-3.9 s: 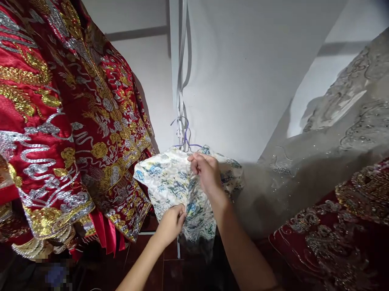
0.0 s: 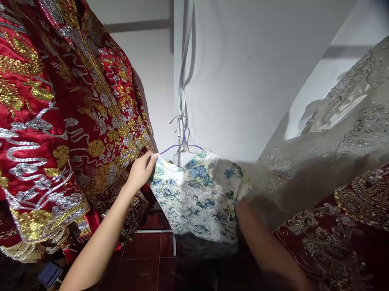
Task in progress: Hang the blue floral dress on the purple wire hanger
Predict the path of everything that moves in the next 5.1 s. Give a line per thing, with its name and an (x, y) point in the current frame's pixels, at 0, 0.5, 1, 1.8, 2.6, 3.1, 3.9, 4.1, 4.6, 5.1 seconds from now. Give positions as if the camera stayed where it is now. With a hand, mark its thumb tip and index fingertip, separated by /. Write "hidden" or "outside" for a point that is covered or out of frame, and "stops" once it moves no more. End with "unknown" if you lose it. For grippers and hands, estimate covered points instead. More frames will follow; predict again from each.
blue floral dress: (196, 202) (189, 197) (190, 214) (181, 212) (187, 194) (172, 199) (180, 195) (184, 184) (196, 198) (172, 200)
purple wire hanger: (185, 145) (192, 139) (195, 138) (166, 165) (180, 154) (177, 146) (177, 146) (177, 146) (189, 159) (182, 160)
left hand: (158, 158)/(158, 161) (159, 150)/(163, 146) (164, 172)/(173, 164) (150, 167)/(151, 158) (179, 220)/(180, 216) (183, 188)/(171, 182) (180, 164)/(173, 158) (179, 183)/(176, 169) (168, 153)/(170, 145) (143, 167)/(147, 163)

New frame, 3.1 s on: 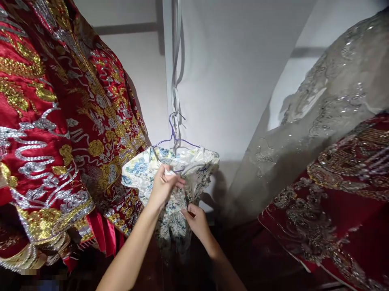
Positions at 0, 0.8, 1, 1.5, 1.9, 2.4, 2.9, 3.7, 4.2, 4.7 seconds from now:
blue floral dress: (173, 190) (182, 183) (184, 174) (195, 186) (173, 191) (151, 205) (166, 216) (185, 227) (177, 206) (181, 200)
purple wire hanger: (174, 145) (174, 145) (174, 145) (186, 151) (179, 154) (177, 152) (177, 152) (177, 152) (177, 152) (188, 151)
left hand: (183, 177)/(171, 174) (178, 156)/(172, 151) (178, 175)/(175, 163) (166, 147)/(167, 140) (144, 162)/(147, 157) unknown
right hand: (181, 209)/(189, 216) (181, 151)/(181, 155) (192, 139)/(191, 147) (249, 171)/(244, 177) (217, 181)/(215, 180) (176, 194)/(177, 191) (177, 187)/(173, 203) (196, 175)/(193, 166) (202, 177)/(202, 179) (201, 176)/(202, 179)

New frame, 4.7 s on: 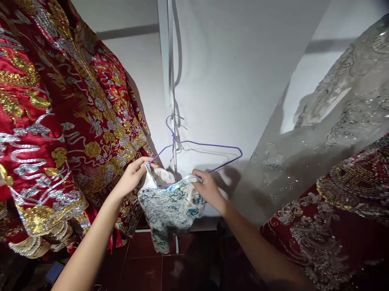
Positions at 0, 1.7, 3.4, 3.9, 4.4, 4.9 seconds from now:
blue floral dress: (170, 206) (171, 200) (177, 188) (166, 189) (155, 197) (179, 181)
purple wire hanger: (185, 155) (169, 143) (182, 140) (176, 154) (174, 153) (178, 142)
left hand: (150, 166)/(154, 162) (145, 152)/(144, 156) (156, 196)/(158, 190) (160, 206)/(158, 201) (147, 216)/(131, 208) (179, 211)/(178, 215)
right hand: (195, 183)/(195, 185) (217, 159)/(212, 157) (202, 163)/(202, 141) (186, 196)/(183, 200) (178, 203)/(180, 214) (181, 189)/(181, 201)

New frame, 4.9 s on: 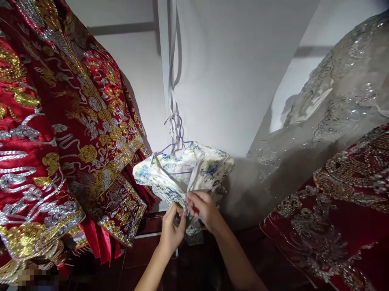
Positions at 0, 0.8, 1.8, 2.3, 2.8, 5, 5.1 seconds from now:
blue floral dress: (182, 182) (183, 190) (175, 194) (185, 198) (192, 228) (187, 198) (185, 195)
purple wire hanger: (179, 152) (179, 152) (179, 152) (179, 152) (179, 152) (179, 143) (179, 143)
left hand: (184, 214)/(183, 217) (176, 157)/(176, 149) (160, 152)/(161, 152) unknown
right hand: (187, 190)/(187, 202) (184, 159)/(182, 163) (180, 169)/(184, 178) (187, 208)/(193, 218) (195, 212)/(189, 208) unknown

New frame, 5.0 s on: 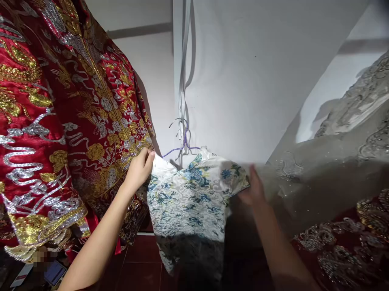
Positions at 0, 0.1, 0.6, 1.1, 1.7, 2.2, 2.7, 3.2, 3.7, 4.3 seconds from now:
blue floral dress: (188, 209) (186, 206) (185, 217) (161, 243) (178, 198) (180, 198) (179, 195) (179, 211) (180, 204) (172, 209)
purple wire hanger: (185, 148) (185, 149) (173, 164) (161, 212) (169, 146) (179, 160) (178, 148) stops
left hand: (155, 153)/(153, 160) (157, 150)/(155, 160) (174, 175)/(179, 172) (163, 213)/(151, 224) (167, 195)/(171, 185) (180, 223)/(180, 230) (187, 236)/(177, 233) (178, 169)/(159, 167) (185, 178)/(171, 178) (174, 184)/(161, 183)

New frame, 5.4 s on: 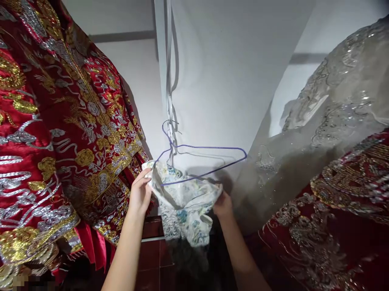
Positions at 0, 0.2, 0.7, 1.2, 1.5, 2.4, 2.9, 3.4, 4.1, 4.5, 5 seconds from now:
blue floral dress: (185, 206) (161, 225) (164, 250) (199, 279) (191, 246) (168, 214) (177, 202) (184, 206) (182, 204) (171, 278) (182, 221)
purple wire hanger: (188, 160) (166, 171) (166, 171) (166, 171) (166, 171) (170, 158) (168, 149) (173, 149) (147, 155) (163, 198) (199, 159)
left hand: (151, 179)/(150, 171) (135, 206)/(133, 198) (174, 276)/(181, 274) (170, 279)/(152, 288) (148, 256)/(126, 268) (129, 179)/(134, 175) unknown
right hand: (218, 185)/(216, 188) (186, 198)/(185, 199) (173, 221)/(169, 228) (221, 233)/(219, 230) (202, 175)/(198, 166) (216, 177)/(225, 154) (219, 167)/(220, 171) (230, 162)/(214, 165) (203, 167)/(193, 145) (188, 215)/(196, 181) (210, 175)/(219, 151)

